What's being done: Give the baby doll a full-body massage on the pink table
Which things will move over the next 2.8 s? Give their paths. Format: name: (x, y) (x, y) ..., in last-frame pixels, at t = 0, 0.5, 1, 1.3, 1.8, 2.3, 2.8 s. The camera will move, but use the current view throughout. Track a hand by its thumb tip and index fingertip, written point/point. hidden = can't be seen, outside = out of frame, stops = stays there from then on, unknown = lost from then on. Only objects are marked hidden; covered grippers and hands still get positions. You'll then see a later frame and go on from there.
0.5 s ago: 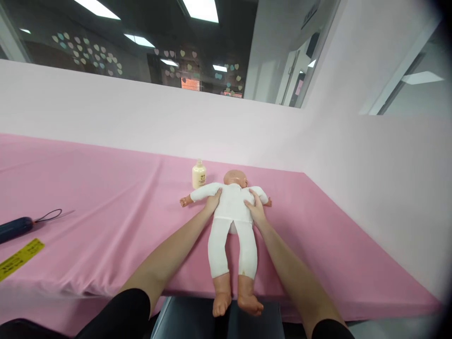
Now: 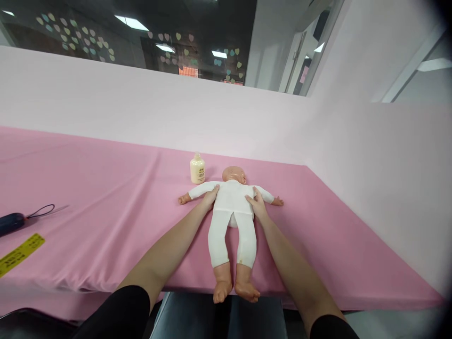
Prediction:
right hand: (246, 196)/(252, 187) (243, 201)/(249, 192) (246, 187)/(248, 176) (242, 169)/(243, 165) (235, 173)/(239, 168) stops

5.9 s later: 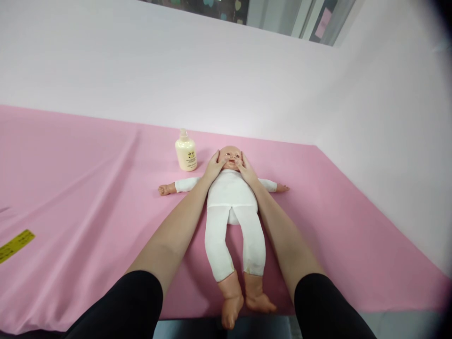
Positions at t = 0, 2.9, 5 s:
left hand: (228, 157)/(219, 149) (221, 169)/(219, 149) unknown
right hand: (235, 158)/(241, 151) (235, 170)/(241, 151) unknown

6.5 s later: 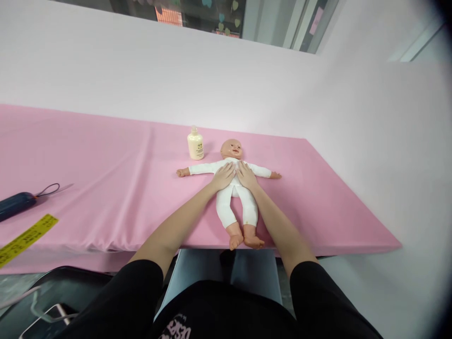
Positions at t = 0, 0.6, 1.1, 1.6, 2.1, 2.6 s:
left hand: (234, 174)/(237, 170) (228, 171)/(233, 167) (213, 168)/(212, 164) (209, 166)/(209, 161) (224, 172)/(227, 164) (223, 175)/(228, 165)
right hand: (236, 170)/(237, 163) (233, 168)/(234, 161) (259, 171)/(259, 166) (251, 170)/(251, 166) (218, 234)/(210, 223) (232, 172)/(228, 165)

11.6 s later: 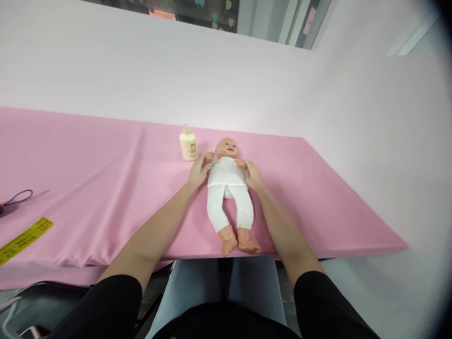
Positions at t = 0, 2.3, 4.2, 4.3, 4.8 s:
left hand: (210, 164)/(211, 156) (209, 146)/(209, 148) (208, 161)/(209, 153) (209, 164)/(210, 156) (209, 172)/(211, 165)

